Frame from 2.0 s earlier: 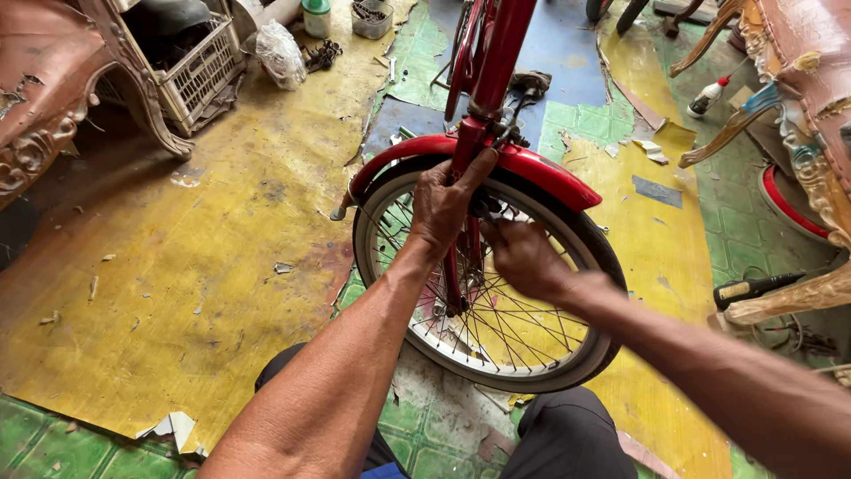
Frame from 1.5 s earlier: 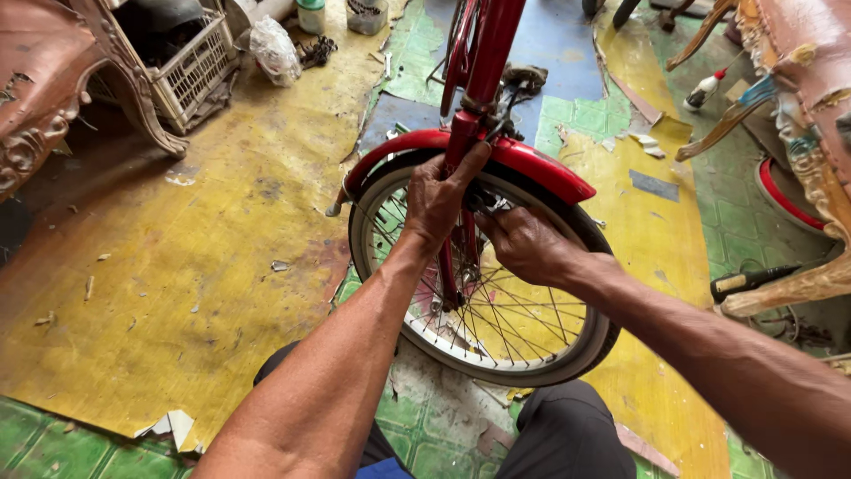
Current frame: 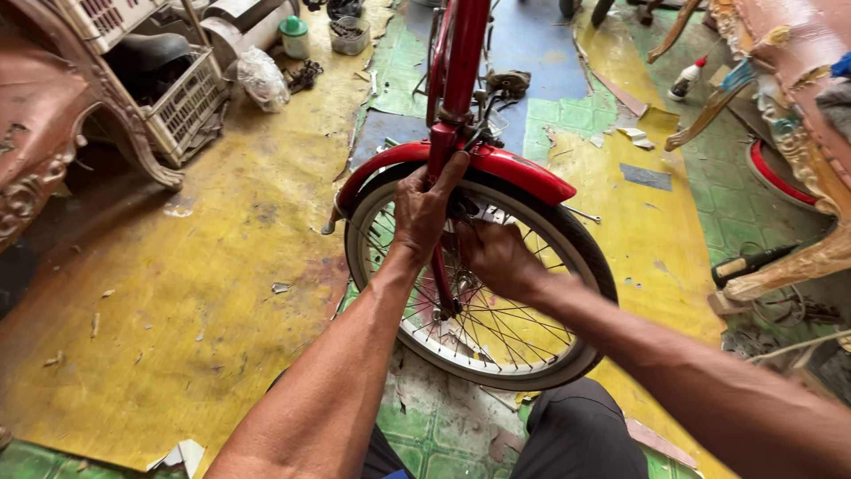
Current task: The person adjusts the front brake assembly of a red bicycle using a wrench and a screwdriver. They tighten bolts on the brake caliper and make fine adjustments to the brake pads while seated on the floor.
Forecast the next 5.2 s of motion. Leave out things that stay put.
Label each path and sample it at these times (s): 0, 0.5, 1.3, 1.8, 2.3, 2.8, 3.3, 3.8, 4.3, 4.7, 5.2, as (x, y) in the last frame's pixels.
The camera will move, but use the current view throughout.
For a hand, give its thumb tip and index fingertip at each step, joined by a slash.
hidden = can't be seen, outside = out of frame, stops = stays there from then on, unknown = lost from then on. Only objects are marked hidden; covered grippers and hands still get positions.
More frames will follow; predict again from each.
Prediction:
small metal wrench: (468, 222) (466, 222) (475, 221) (478, 219) (478, 219) (482, 225) (480, 220) (473, 222) (472, 221) (479, 219) (485, 216)
right hand: (462, 227)/(456, 235) (456, 226)/(454, 237) (475, 233)/(482, 255) (465, 227)/(476, 253) (470, 224)/(471, 242) (474, 232)/(477, 243) (482, 232)/(484, 242) (467, 227)/(466, 232) (467, 227)/(467, 238) (472, 230)/(478, 242) (506, 245)/(520, 231)

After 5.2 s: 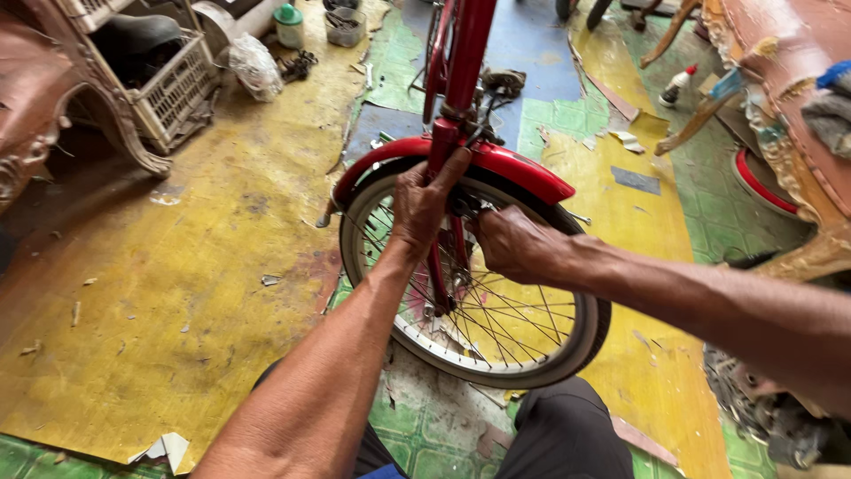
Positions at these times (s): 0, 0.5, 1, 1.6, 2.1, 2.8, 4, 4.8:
right hand: (498, 243)/(512, 230) (458, 222)/(459, 239) (483, 242)/(491, 228) (457, 220)/(457, 234) (473, 223)/(477, 243) stops

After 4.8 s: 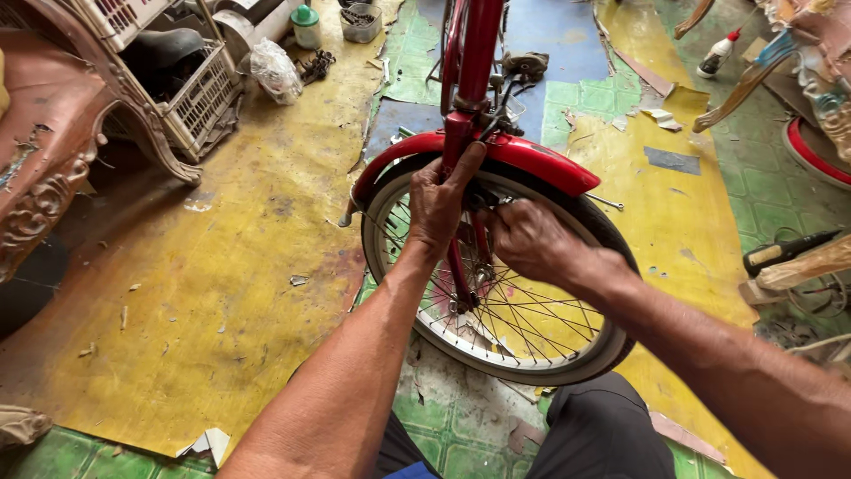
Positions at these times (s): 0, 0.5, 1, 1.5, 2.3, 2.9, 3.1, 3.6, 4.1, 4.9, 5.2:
right hand: (491, 221)/(500, 232) (494, 224)/(489, 232) (485, 224)/(480, 231) (491, 217)/(492, 229) (483, 215)/(481, 231) (486, 217)/(486, 230) (485, 214)/(483, 222) (497, 228)/(493, 214) (483, 220)/(474, 237) (506, 225)/(494, 209) (483, 219)/(480, 233)

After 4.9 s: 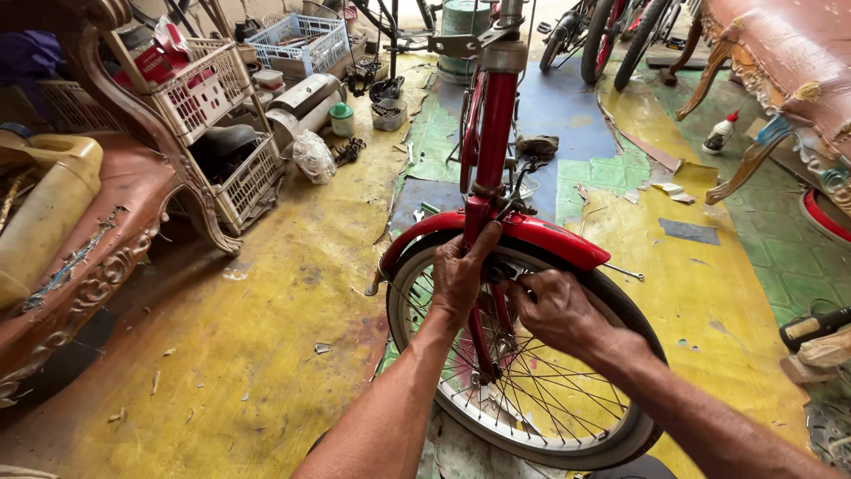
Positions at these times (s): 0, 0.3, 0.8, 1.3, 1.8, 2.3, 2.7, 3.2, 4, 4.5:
right hand: (524, 294)/(512, 279) (501, 288)/(500, 302) (507, 296)/(507, 295) (518, 298)/(521, 294) (520, 298)/(505, 277) (498, 285)/(499, 304) (500, 285)/(497, 297) (495, 285)/(494, 301) (519, 306)/(519, 327) (516, 300)/(522, 307)

